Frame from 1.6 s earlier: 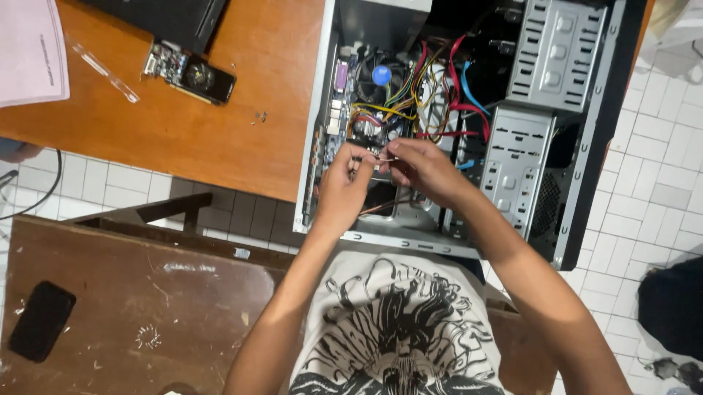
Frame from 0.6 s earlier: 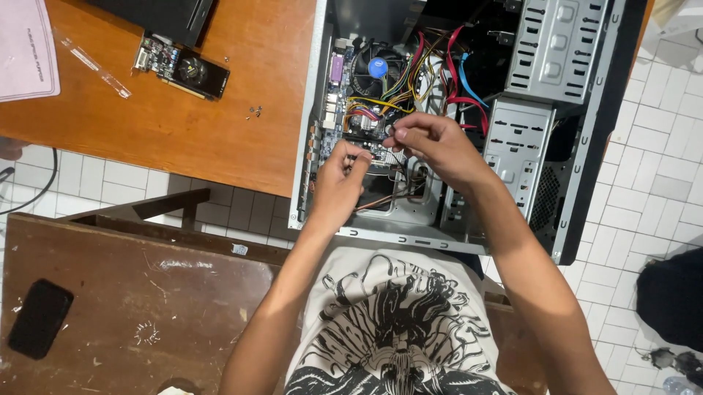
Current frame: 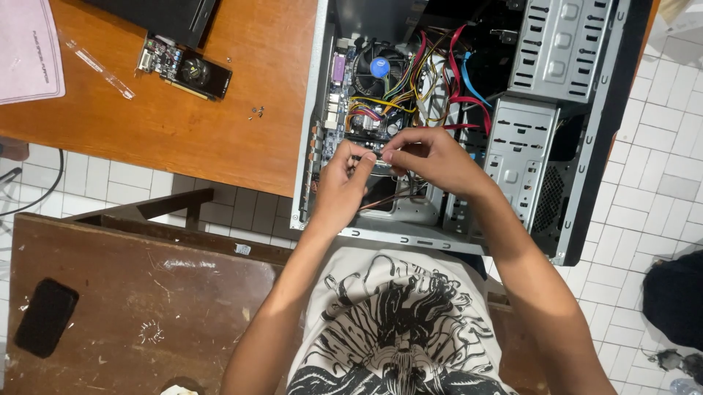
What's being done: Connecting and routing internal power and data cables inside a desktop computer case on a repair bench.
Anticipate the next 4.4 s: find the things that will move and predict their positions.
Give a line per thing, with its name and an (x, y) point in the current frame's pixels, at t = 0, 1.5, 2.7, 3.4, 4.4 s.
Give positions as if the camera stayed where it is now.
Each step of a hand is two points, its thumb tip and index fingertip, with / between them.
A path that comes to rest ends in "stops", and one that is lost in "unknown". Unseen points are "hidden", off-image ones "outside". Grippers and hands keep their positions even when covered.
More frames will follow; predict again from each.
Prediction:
bundle of thin multicolored front-panel wires: (382, 162) (380, 160) (370, 158) (358, 170) (355, 176)
left hand: (370, 157)/(374, 157) (369, 156)/(374, 156) (357, 153)/(364, 152) (340, 182)/(350, 175) (347, 170)/(352, 171)
right hand: (383, 157)/(380, 159) (385, 151)/(379, 152) (374, 153)/(370, 157) (362, 155)/(362, 160) (357, 172)/(356, 164)

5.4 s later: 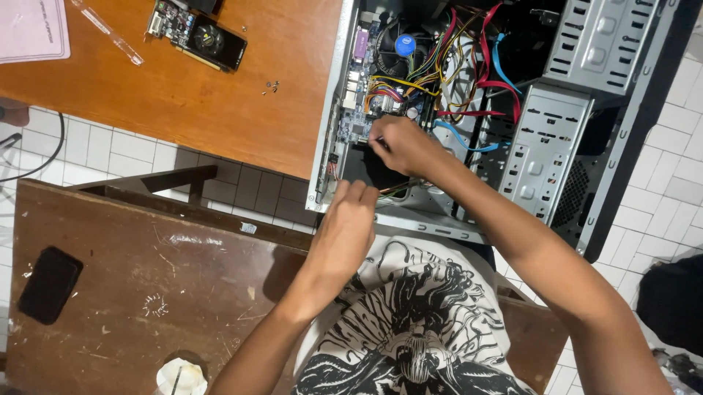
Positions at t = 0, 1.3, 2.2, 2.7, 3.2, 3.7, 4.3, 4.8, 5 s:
bundle of thin multicolored front-panel wires: (381, 184) (380, 189) (385, 187) (381, 164) (392, 174) (385, 157) (383, 163) (402, 172) (413, 171)
left hand: (363, 219)/(377, 198) (366, 216)/(377, 203) (368, 213)/(378, 200) (379, 163)/(386, 149) (377, 135)/(385, 132) (386, 115)/(392, 114) (370, 145)/(374, 145) (377, 175)/(381, 174) (379, 187)/(385, 186)
right hand: (368, 141)/(370, 140) (359, 144)/(356, 141) (354, 147)/(362, 147) (383, 162)/(376, 153) (408, 165)/(406, 156) (371, 200)/(368, 193) (389, 191)/(382, 181) (441, 161)/(412, 163) (465, 159)/(444, 155)

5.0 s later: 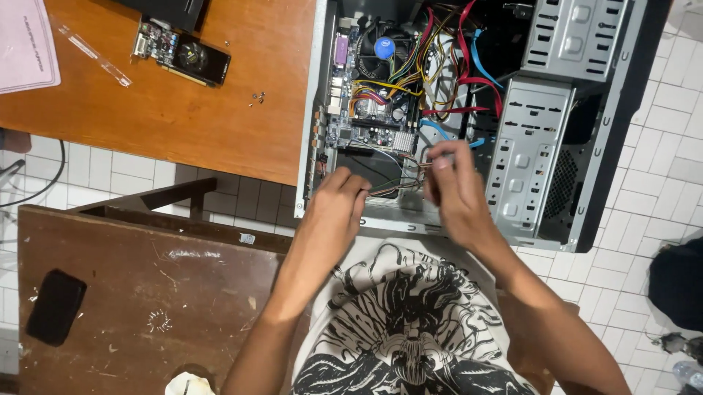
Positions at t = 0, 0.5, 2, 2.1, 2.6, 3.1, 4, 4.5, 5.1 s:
bundle of thin multicolored front-panel wires: (395, 176) (394, 176) (370, 177) (370, 176) (371, 174) (408, 178) (380, 184) (373, 189) (372, 192)
left hand: (364, 194)/(370, 192) (361, 185)/(369, 179) (362, 154)/(361, 141) (366, 157)/(365, 145) (374, 174)/(372, 167) (362, 197)/(365, 194) (356, 205)/(359, 201) stops
right hand: (445, 161)/(425, 158) (428, 167)/(432, 149) (368, 209)/(363, 204) (368, 204)/(361, 201) (374, 185)/(366, 176) (465, 126)/(469, 112) (390, 146)/(385, 139) (358, 149)/(356, 147) (351, 147)/(352, 144)

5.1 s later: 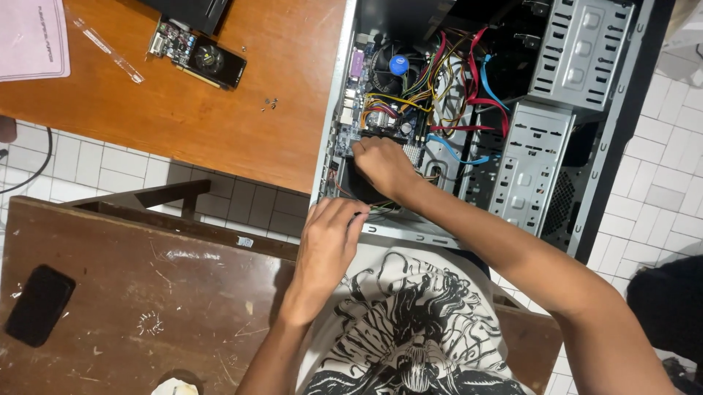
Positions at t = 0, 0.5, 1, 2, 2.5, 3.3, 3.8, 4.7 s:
bundle of thin multicolored front-panel wires: (381, 202) (381, 202) (382, 203) (382, 181) (397, 172) (399, 172) (397, 178) (385, 186)
left hand: (365, 215)/(367, 210) (366, 215)/(369, 210) (368, 216)/(371, 209) (375, 175)/(376, 165) (367, 171)/(371, 156) (386, 164)/(379, 155) (371, 172)/(374, 162) (349, 197)/(369, 174)
right hand: (360, 158)/(361, 155) (360, 156)/(358, 146) (354, 161)/(347, 152) (387, 188)/(377, 174) (412, 163)/(409, 150) (422, 151)/(408, 158) (419, 151)/(412, 153) (396, 140)/(384, 131)

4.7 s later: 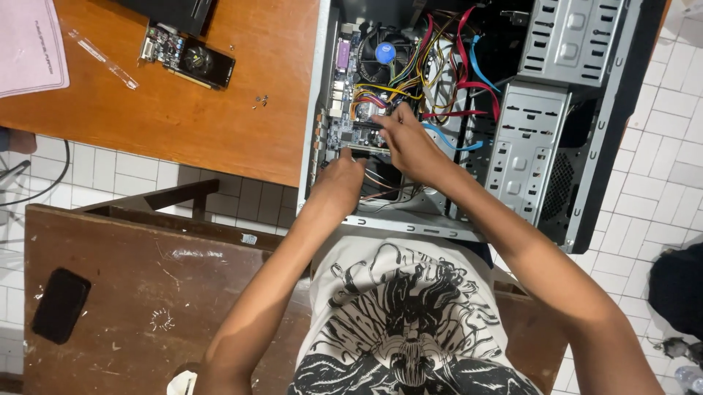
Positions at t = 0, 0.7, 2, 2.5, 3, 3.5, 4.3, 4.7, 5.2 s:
left hand: (341, 192)/(361, 167) (336, 195)/(346, 169) (339, 197)/(341, 187) (342, 198)/(344, 189) (338, 196)/(343, 188) (339, 195)/(343, 189) (368, 143)/(377, 124) (370, 149)/(380, 132) (320, 137)/(322, 106)
right hand: (384, 132)/(373, 123) (368, 152)/(357, 146) (356, 147)/(343, 140) (345, 151)/(341, 148) (354, 146)/(356, 147) (350, 149)/(354, 151) (380, 164)/(380, 150) (388, 154)/(388, 148) (364, 158)/(366, 155)

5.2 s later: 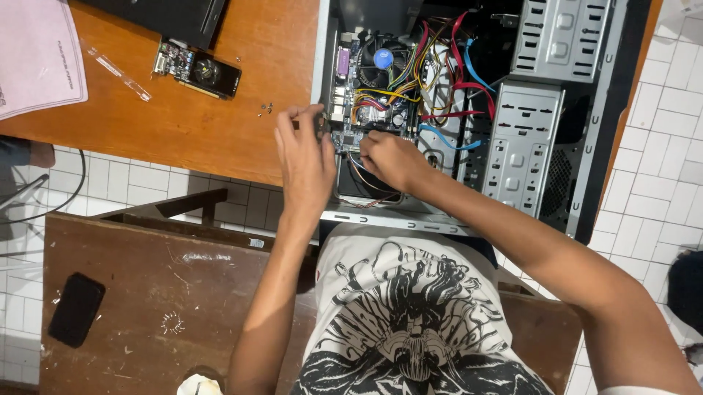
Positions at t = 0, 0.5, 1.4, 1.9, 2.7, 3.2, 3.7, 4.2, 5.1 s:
bundle of thin multicolored front-panel wires: (370, 181) (368, 184) (368, 188) (376, 180) (401, 180) (399, 177) (397, 174) (391, 174) (383, 169)
left hand: (321, 139)/(322, 109) (318, 139)/(321, 106) (319, 139)/(322, 106) (321, 139)/(323, 106) (365, 184)/(392, 153) (413, 185)/(428, 181) (422, 197)/(423, 197) (418, 184)/(430, 184) (417, 190)/(423, 192)
right hand: (365, 160)/(367, 157) (353, 155)/(360, 153) (348, 157)/(351, 159) (376, 161)/(376, 146) (407, 150)/(402, 145) (498, 130)/(490, 117) (627, 138)/(613, 131) stops

